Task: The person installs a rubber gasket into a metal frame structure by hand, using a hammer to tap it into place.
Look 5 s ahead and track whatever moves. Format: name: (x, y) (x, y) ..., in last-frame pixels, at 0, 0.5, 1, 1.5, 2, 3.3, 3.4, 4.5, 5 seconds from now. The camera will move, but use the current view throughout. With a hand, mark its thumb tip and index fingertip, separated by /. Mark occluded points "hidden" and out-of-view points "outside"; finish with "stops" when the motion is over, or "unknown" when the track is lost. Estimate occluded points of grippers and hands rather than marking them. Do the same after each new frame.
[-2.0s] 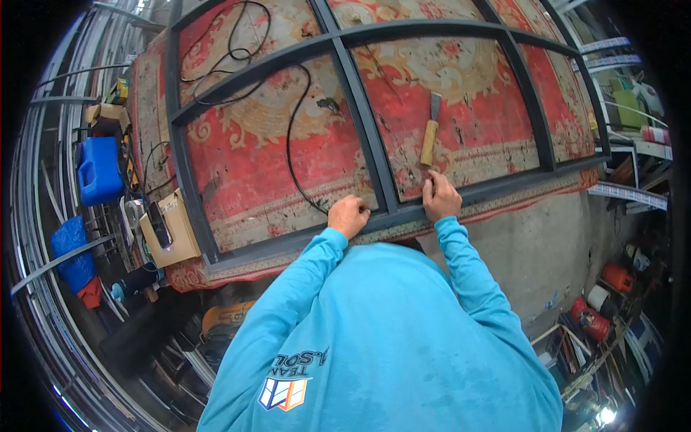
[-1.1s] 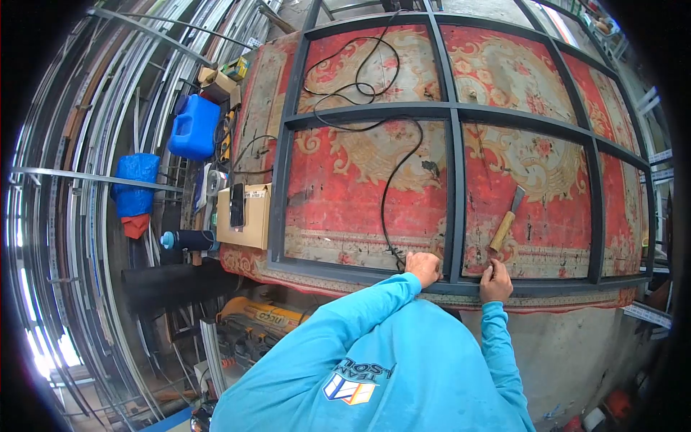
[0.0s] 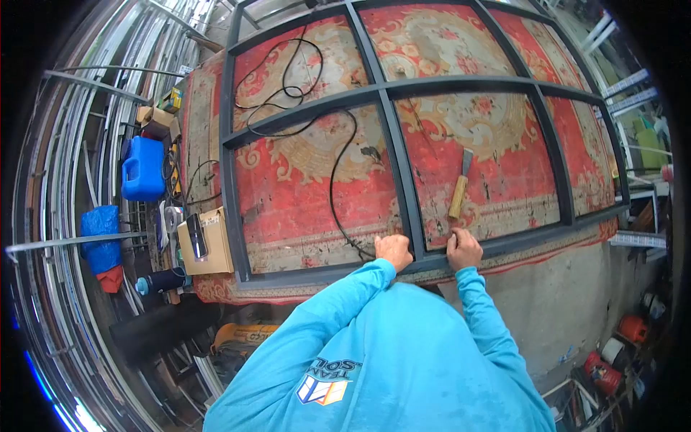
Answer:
long black rubber gasket strip: (352, 118) (357, 124) (354, 123) (353, 123) (353, 125) (338, 150) (335, 153) (320, 157) (322, 156)
left hand: (409, 252)/(404, 249) (401, 255)/(397, 250) (401, 255)/(398, 249) (410, 255)/(410, 250) (391, 222)/(390, 218) (347, 265)/(343, 266) stops
right hand: (455, 235)/(456, 229) (455, 236)/(456, 231) (454, 235)/(455, 231) (453, 236)/(454, 233) (453, 236)/(455, 232) (403, 250)/(401, 251) (402, 249)/(401, 250) (390, 256)/(400, 245) (384, 260)/(399, 249)

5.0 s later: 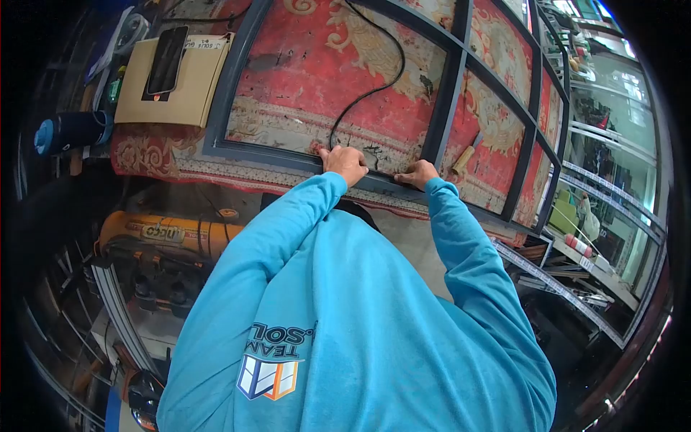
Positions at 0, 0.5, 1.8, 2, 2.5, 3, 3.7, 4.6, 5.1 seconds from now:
long black rubber gasket strip: (403, 58) (402, 56) (411, 61) (411, 59) (411, 59) (411, 62) (391, 62) stops
left hand: (365, 169)/(361, 167) (361, 168)/(359, 167) (365, 169)/(362, 167) (363, 170)/(364, 168) (362, 166)/(362, 165) (368, 170)/(362, 165) (351, 167)/(341, 162) (327, 157)/(321, 151) (326, 156)/(322, 150)
right hand: (398, 180)/(409, 175) (390, 178)/(405, 173) (378, 175)/(383, 167) (376, 171)/(380, 166) (372, 172)/(376, 165) (390, 175)/(392, 170) (416, 177)/(413, 175) (362, 169)/(362, 164) (356, 166)/(358, 158)

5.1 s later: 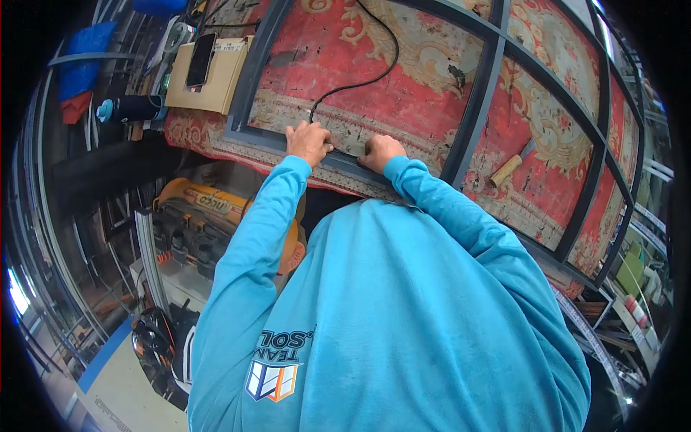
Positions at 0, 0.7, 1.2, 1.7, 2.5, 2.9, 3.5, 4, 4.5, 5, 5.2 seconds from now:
long black rubber gasket strip: (396, 48) (385, 52) (381, 32) (355, 5) outside outside outside outside outside outside outside
left hand: (331, 146)/(328, 140) (329, 150)/(327, 146) (333, 145)/(332, 140) (331, 143)/(332, 137) (321, 148)/(317, 137) (317, 144)/(321, 135) (309, 149)/(307, 133) (303, 147)/(307, 131) (253, 110)/(254, 104) (254, 114)/(259, 113) (254, 115)/(260, 114)
right hand: (363, 159)/(370, 152) (348, 157)/(362, 152) (342, 155)/(356, 150) (339, 152)/(357, 151) (341, 157)/(354, 151) (323, 148)/(337, 142) (326, 150)/(345, 146) (312, 146)/(326, 139) (307, 144)/(324, 141) (303, 142)/(318, 137) (302, 141)/(320, 137)

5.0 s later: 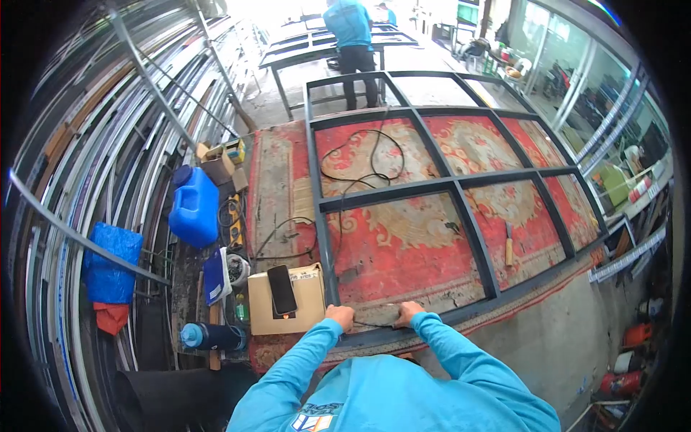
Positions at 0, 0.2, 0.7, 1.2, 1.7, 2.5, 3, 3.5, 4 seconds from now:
long black rubber gasket strip: (340, 211) (340, 209) (339, 208) (338, 209) (338, 213) (337, 213) (338, 222) (340, 223) (341, 228)
left hand: (350, 322)/(351, 321) (350, 323)/(352, 322) (367, 331)/(362, 328) (367, 333)/(366, 329) (369, 332)/(365, 327) (367, 329)/(365, 325) (363, 327)/(363, 326) (361, 333)/(357, 324) (357, 326)/(355, 324)
right hand: (396, 326)/(402, 318) (394, 326)/(402, 318) (386, 329)/(395, 321) (381, 331)/(393, 323) (378, 331)/(391, 321) (376, 331)/(385, 322) stops

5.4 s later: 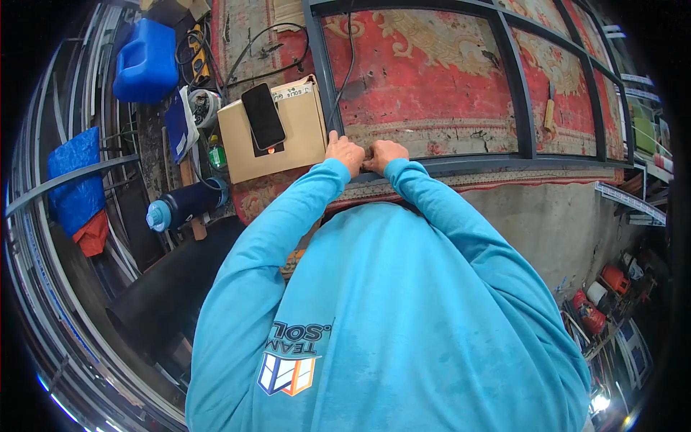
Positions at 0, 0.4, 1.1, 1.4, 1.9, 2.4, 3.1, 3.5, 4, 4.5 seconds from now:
left hand: (351, 166)/(351, 161) (353, 166)/(350, 161) (352, 157)/(351, 156) (350, 164)/(352, 158) (356, 162)/(357, 152) (348, 160)/(350, 151) (342, 154)/(347, 139) (345, 141)/(348, 138) stops
right hand: (364, 166)/(376, 156) (361, 167)/(375, 156) (390, 163)/(399, 152) (476, 155)/(484, 146) (521, 144)/(519, 146) (425, 162)/(425, 155) (353, 169)/(355, 165) (351, 168)/(359, 163) (357, 163)/(361, 160) (354, 160)/(362, 158)

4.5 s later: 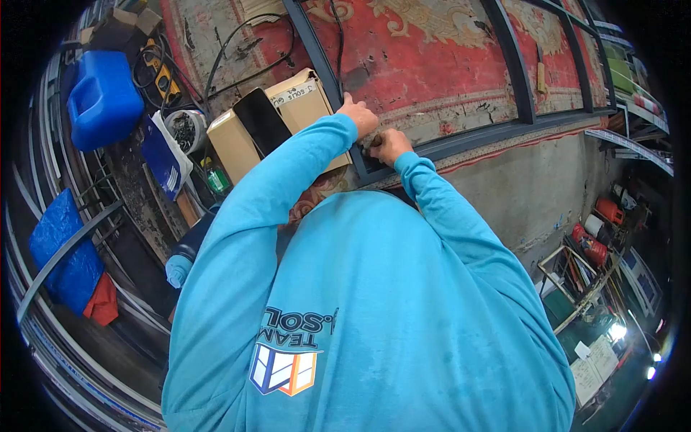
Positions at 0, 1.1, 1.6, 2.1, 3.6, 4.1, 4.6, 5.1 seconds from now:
long black rubber gasket strip: (340, 38) (342, 38) (342, 38) (343, 37) (324, 2) outside outside outside
left hand: (357, 134)/(361, 128) (359, 137)/(363, 130) (359, 144)/(363, 133) (356, 135)/(364, 131) (331, 75)/(335, 67) (342, 65)/(338, 56) (322, 39)/(323, 33) (307, 23)/(309, 20)
right hand: (369, 153)/(375, 149) (383, 160)/(377, 151) (381, 159)/(377, 151) (373, 157)/(377, 150) (356, 132)/(367, 129) (352, 126)/(362, 130) (351, 121)/(368, 129) (350, 113)/(363, 116)

